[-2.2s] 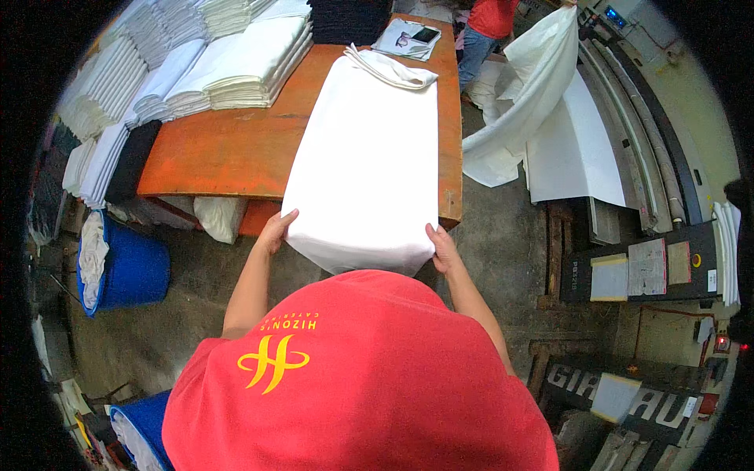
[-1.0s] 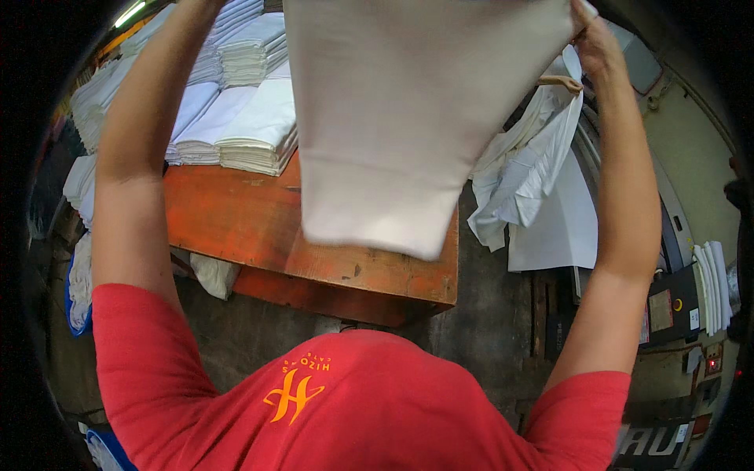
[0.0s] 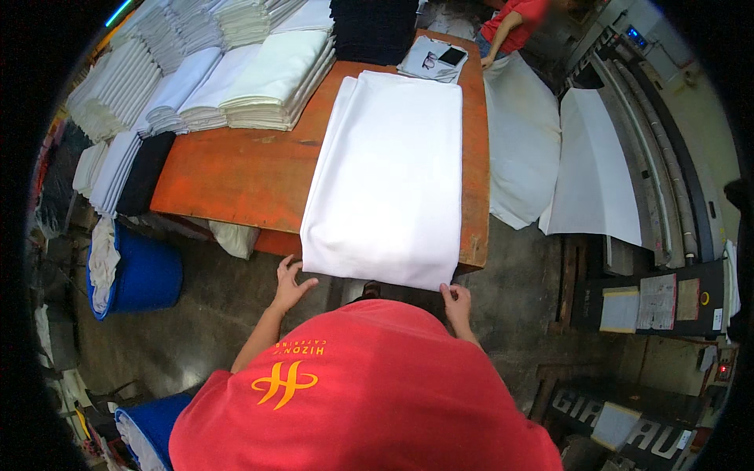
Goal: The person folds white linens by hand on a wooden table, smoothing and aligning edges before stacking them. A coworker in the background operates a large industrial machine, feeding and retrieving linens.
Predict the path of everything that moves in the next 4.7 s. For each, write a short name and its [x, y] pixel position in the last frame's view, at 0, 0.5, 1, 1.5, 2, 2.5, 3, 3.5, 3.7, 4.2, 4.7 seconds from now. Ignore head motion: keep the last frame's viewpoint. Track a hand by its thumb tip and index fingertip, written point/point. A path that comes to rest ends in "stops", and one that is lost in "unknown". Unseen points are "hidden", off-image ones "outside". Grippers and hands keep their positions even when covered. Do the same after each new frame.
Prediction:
white linen cloth: [389, 177] [392, 167] [389, 160] [389, 162] [403, 34] [387, 139] [389, 176] [385, 170] [383, 173] [385, 192] [389, 195]
left hand: [311, 276]/[302, 263] [327, 175]/[322, 177] [324, 163]/[312, 163] [341, 126]/[334, 131] outside [302, 184]/[302, 179] [282, 217]/[282, 200] [326, 153]/[316, 143] [317, 165]/[309, 156] [317, 186]/[307, 173] [331, 155]/[331, 143]
right hand: [442, 283]/[447, 289] [458, 213]/[463, 215] [449, 203]/[461, 203] [445, 133]/[443, 141] [523, 0]/[516, 2] [452, 196]/[450, 196] [480, 241]/[477, 229] [452, 174]/[447, 177] [445, 187]/[442, 197] [449, 218]/[459, 224] [449, 179]/[459, 170]

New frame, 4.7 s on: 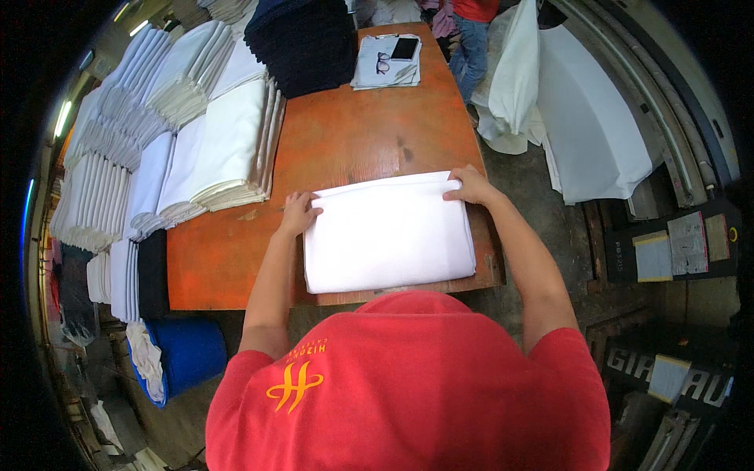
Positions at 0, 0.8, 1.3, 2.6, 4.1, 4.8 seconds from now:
white linen cloth: [389, 233] [383, 227] [386, 226] [329, 209] [248, 64] [248, 54]
left hand: [317, 210]/[313, 198] [321, 220]/[304, 218] [321, 214]/[303, 214] [273, 225]/[291, 222] [233, 85]/[236, 88] [224, 69]/[235, 75]
right hand: [445, 198]/[452, 182] [452, 236]/[454, 240] [455, 238]/[463, 243] [354, 168]/[358, 124] [381, 106]/[386, 87] [395, 146]/[405, 126]

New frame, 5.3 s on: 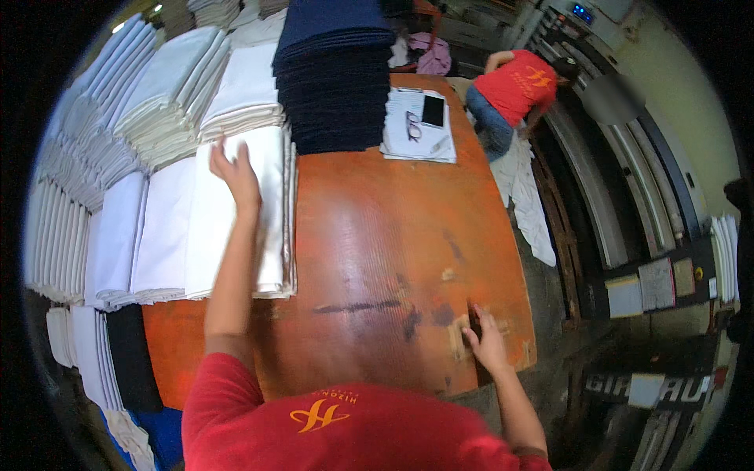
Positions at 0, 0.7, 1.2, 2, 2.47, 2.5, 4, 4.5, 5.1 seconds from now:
white linen cloth: [530, 212] [530, 212] [530, 212] [530, 212] [537, 239] [537, 239] [571, 334] [593, 344] [604, 320]
left hand: [245, 145]/[222, 139] [464, 316]/[453, 302] [459, 312]/[442, 297] [565, 257]/[561, 252] [587, 238]/[582, 238] [590, 238]/[585, 237] [633, 326]/[632, 324] [677, 367]/[678, 361] [693, 282]/[690, 274]
right hand: [468, 330]/[480, 307] [546, 408]/[557, 397] [577, 380]/[582, 373] [600, 255]/[598, 258] [593, 228]/[591, 226] [592, 229]/[591, 226] [636, 387]/[640, 375] [636, 391]/[641, 383] [647, 406]/[647, 402]

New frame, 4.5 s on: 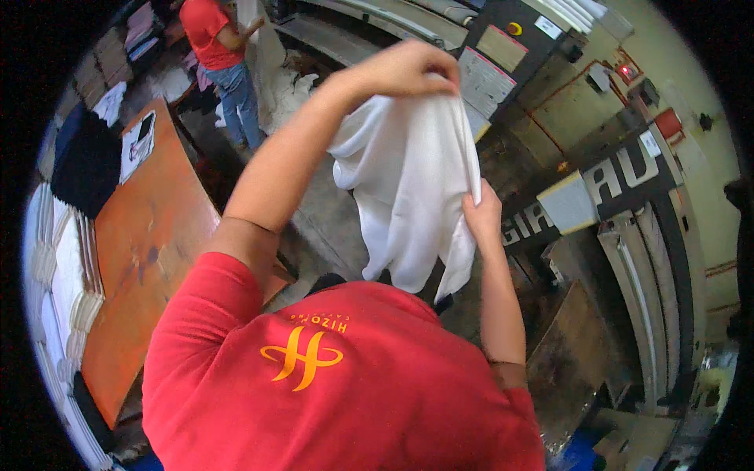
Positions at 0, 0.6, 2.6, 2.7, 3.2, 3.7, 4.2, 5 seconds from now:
white linen cloth: [412, 188] [393, 141] [537, 228] [535, 232] [443, 324] [262, 365] [145, 407] [181, 465]
left hand: [450, 92]/[451, 86] [345, 0]/[343, 2] outside outside [628, 223]/[629, 189] [329, 265]/[344, 256] [264, 375]/[267, 368] [179, 385]/[180, 378]
right hand: [469, 196]/[473, 181] [528, 208]/[528, 204] unknown

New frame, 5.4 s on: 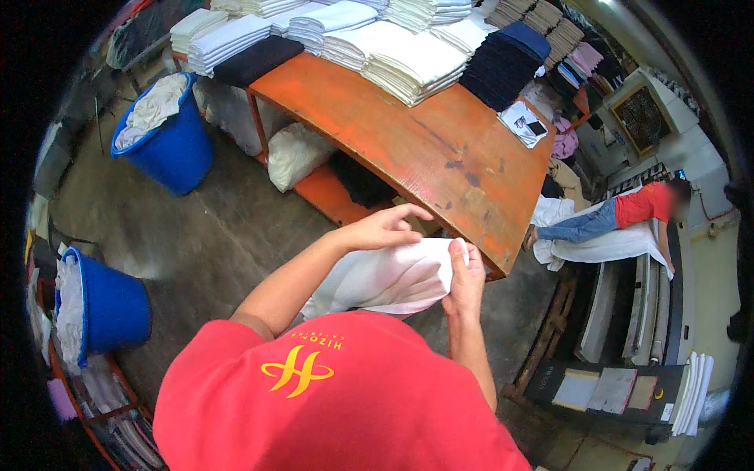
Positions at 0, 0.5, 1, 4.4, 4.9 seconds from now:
white linen cloth: [389, 277] [437, 259] [432, 271] [376, 179] [457, 199]
left hand: [418, 242]/[427, 230] [334, 266]/[335, 261] [292, 208]/[294, 207] unknown
right hand: [457, 242]/[455, 246] [570, 211]/[564, 213] [596, 268]/[589, 268] [404, 403]/[408, 397] [456, 355]/[457, 349]

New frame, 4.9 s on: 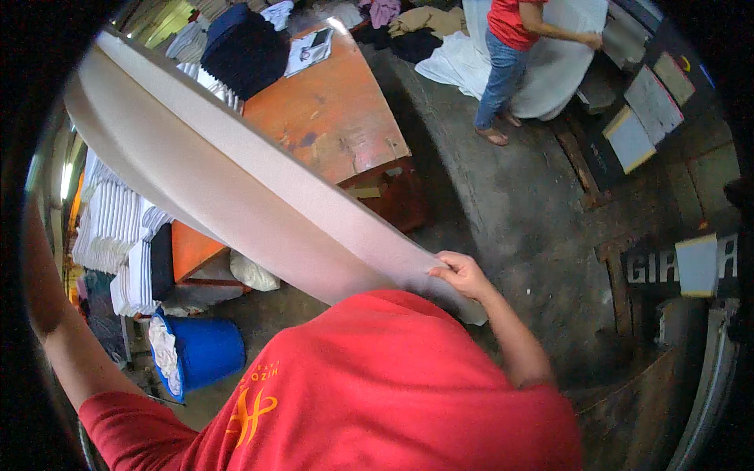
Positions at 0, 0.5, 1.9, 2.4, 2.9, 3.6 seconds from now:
white linen cloth: [259, 200] [213, 274] [210, 178] [271, 188] [296, 196] [348, 203]
right hand: [430, 272]/[430, 265] [372, 234]/[372, 239] unknown

